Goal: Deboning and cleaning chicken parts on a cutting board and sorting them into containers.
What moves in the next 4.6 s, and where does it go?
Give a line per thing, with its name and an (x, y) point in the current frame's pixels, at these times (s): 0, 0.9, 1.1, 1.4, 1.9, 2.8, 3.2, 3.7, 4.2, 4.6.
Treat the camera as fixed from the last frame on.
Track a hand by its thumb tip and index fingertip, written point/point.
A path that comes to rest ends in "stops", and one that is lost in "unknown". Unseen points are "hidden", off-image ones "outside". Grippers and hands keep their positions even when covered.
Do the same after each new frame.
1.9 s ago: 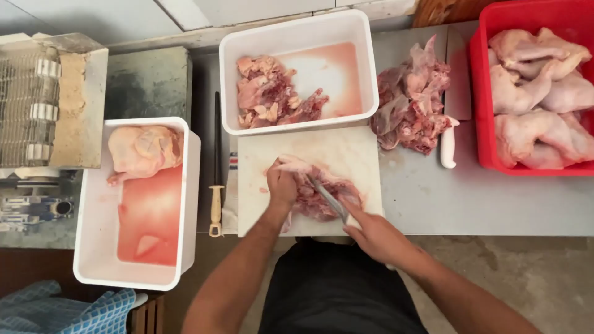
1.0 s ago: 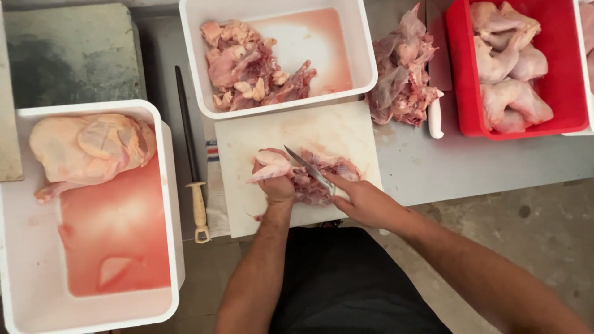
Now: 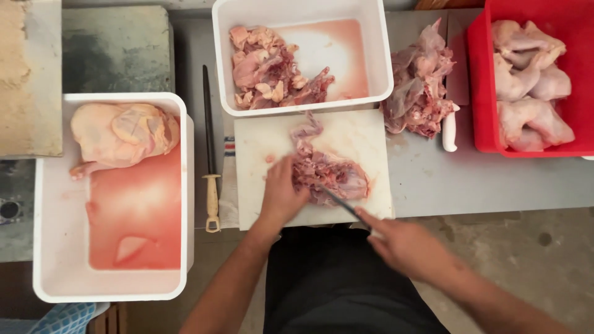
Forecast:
white-handled boning knife: (360, 218) (343, 214) (331, 200) (327, 207) (313, 208) (341, 202) (329, 189) (326, 180) (376, 211) (346, 185)
chicken breast section: (332, 178) (343, 151) (346, 152) (340, 156) (360, 133) stops
chicken wing: hidden (313, 180) (312, 180) (305, 181) (287, 192) (294, 179) (294, 179) (294, 179) (295, 181) (287, 186)
left hand: (306, 187)/(297, 157) (319, 192)/(315, 168) (318, 190)/(314, 169) (310, 191)/(306, 170) (286, 199)/(281, 182) (280, 204)/(297, 178) (297, 189)/(289, 181) (292, 184)/(291, 179) (293, 185)/(290, 178) (268, 197)/(258, 202)
right hand: (369, 241)/(356, 208) (342, 229)/(346, 202) (328, 214)/(335, 190) (325, 224)/(330, 195) (313, 224)/(313, 198) (344, 217)/(347, 201) (333, 202)/(343, 193) (326, 195)/(339, 183) (380, 226)/(388, 216) (348, 201)/(358, 189)

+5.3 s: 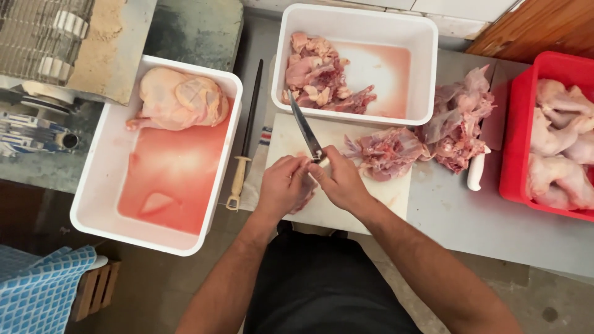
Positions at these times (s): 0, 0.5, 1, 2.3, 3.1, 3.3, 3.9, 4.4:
white-handled boning knife: (316, 151) (320, 153) (327, 150) (375, 75) (440, 217) (427, 221) (384, 161) (373, 167)
chicken wing: (354, 150) (354, 150) (354, 150) (354, 150) (354, 149) (355, 149) (344, 166) (347, 181)
chicken wing: (303, 190) (295, 203) (285, 208) hidden (298, 173) (298, 173) (320, 206) (306, 210)
left hand: (309, 162)/(310, 167) (314, 163)/(311, 177) (321, 161)/(321, 174) (307, 181)/(302, 194) (357, 162)/(347, 148) (364, 163)/(350, 148) (344, 190)/(347, 187) (337, 203)/(339, 201)
right hand: (307, 165)/(317, 162) (316, 162)/(318, 170) (328, 152)/(321, 170) (356, 94)/(384, 74) (410, 225)/(422, 221) (404, 233)/(413, 228) (376, 164)/(371, 168) (375, 164)/(359, 181)

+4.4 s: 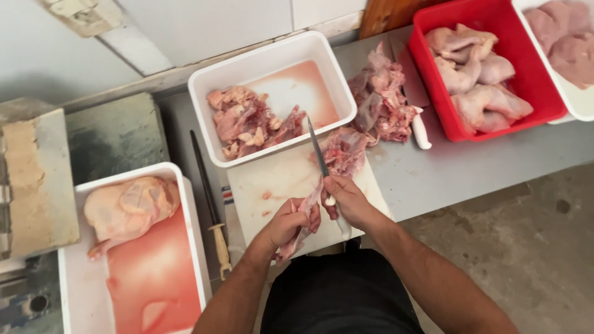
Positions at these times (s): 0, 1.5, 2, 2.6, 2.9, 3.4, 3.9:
white-handled boning knife: (326, 178) (561, 149) (335, 51) (297, 94) (301, 97) (373, 157) (374, 173)
chicken breast section: (344, 152) (344, 152) (344, 152) (344, 152) (344, 152) (343, 155) (323, 182)
chicken wing: (311, 201) (379, 76) stops
chicken wing: (291, 244) (390, 97) stops
left hand: (311, 226)/(312, 223) (384, 73)/(362, 61) (291, 194)/(289, 186) (297, 175)/(299, 165) (302, 169)/(305, 161) (332, 133)/(331, 148) (320, 185)/(314, 191)
right hand: (326, 175)/(321, 196) (566, 152)/(545, 171) (314, 60)/(322, 59) (290, 111)/(303, 96) (297, 116)/(305, 104) (362, 178)/(367, 170) (358, 185)/(366, 178)

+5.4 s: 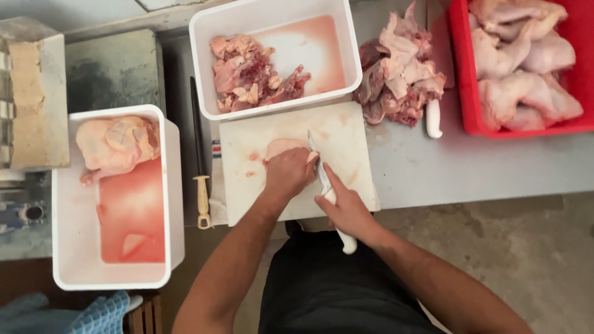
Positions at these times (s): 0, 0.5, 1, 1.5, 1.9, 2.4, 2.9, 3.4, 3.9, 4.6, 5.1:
white-handled boning knife: (328, 190) (325, 230) (319, 212) (313, 200) (313, 197) (317, 225) (315, 191) (321, 193) (310, 192) (306, 202) (326, 223)
chicken breast section: (288, 158) (302, 163) (305, 162) (310, 164) (308, 164) (312, 164) (314, 165) (311, 169) (310, 167) (301, 167) (286, 168)
flap of chicken skin: hidden hidden hidden (297, 157) (289, 155) (283, 152) (294, 148) (285, 152) (283, 153) (273, 147) (252, 159)
left hand: (318, 155)/(304, 162) (300, 145)/(297, 162) (295, 141)/(301, 157) (284, 137)/(296, 143) (272, 130)/(282, 141) (257, 129)/(267, 144) (292, 154)/(289, 155) (289, 155)/(283, 149) (281, 162)/(277, 154) (276, 152)/(274, 149) (235, 139)/(243, 145)
right hand: (316, 201)/(323, 165) (315, 246)/(327, 208) (305, 227)/(316, 187) (302, 212)/(313, 178) (302, 209)/(309, 174) (314, 244)/(312, 208) (311, 196)/(314, 171) (318, 197)/(319, 173) (311, 199)/(309, 175) (303, 209)/(297, 185) (329, 228)/(314, 206)

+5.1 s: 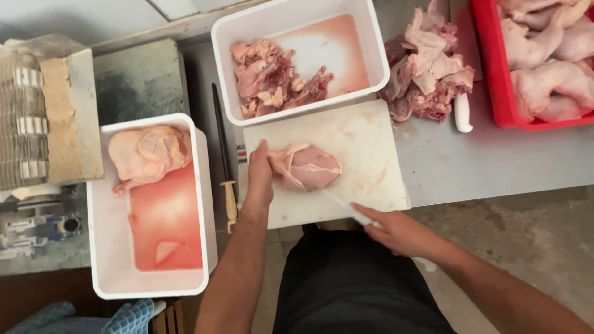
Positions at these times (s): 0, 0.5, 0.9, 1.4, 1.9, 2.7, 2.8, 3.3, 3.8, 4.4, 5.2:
white-handled boning knife: (367, 221) (343, 207) (325, 206) (320, 202) (322, 202) (383, 202) (390, 205) (368, 191) (363, 224) (353, 186) (370, 213)
chicken breast section: (312, 167) (314, 167) (308, 169) (308, 170) (305, 170) (312, 172) (325, 156) (348, 156) (343, 159) (353, 155) (345, 159)
flap of chicken skin: (282, 160) (290, 158) (292, 162) (296, 161) (294, 162) (296, 168) (318, 165) (321, 171) (314, 169) (321, 148) (304, 125)
left hand: (266, 139)/(272, 145) (294, 185)/(285, 176) (284, 196)/(276, 179) (284, 197)/(280, 189) (281, 201)/(277, 193) (308, 192)/(296, 197) (338, 184)/(330, 188) (339, 188)/(333, 199) (326, 186)/(324, 195) (338, 160)/(335, 170) (316, 115)/(323, 111)
right hand: (371, 226)/(352, 205) (346, 216)/(333, 192) (344, 220)/(322, 201) (345, 213)/(318, 199) (349, 215)/(321, 202) (402, 219)/(377, 195) (390, 217)/(380, 185) (366, 198)/(364, 170) (367, 236)/(359, 206) (348, 193)/(349, 164) (366, 221)/(367, 186)

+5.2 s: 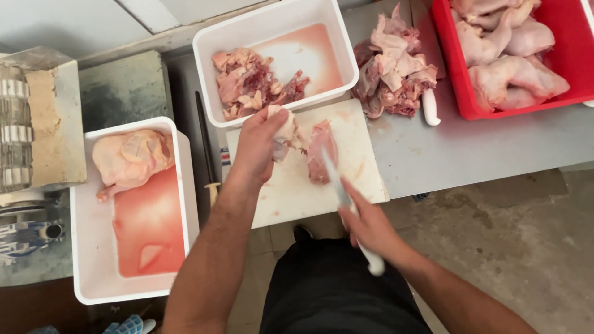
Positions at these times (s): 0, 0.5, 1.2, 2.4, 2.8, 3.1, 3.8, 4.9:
white-handled boning knife: (346, 202) (386, 183) (422, 183) (336, 152) (317, 145) (363, 158) (365, 166) (343, 171)
chicken breast section: (321, 153) (321, 153) (323, 153) (314, 153) (307, 155) (303, 152) (310, 152) (310, 154)
flap of chicken skin: (284, 130) (231, 63) (234, 90) stops
left hand: (285, 110)/(293, 108) (235, 62)/(213, 86) (292, 161)/(322, 140) (305, 158)/(313, 150) (305, 157)/(311, 153) (302, 157)/(309, 155) (310, 155)/(312, 152) (309, 166)/(313, 164)
right hand: (342, 209)/(342, 178) (382, 189)/(382, 159) (411, 189)/(405, 181) (344, 169)/(333, 142) (333, 155)/(310, 135) (382, 174)/(358, 151) (379, 183)/(359, 156) (367, 188)/(343, 165)

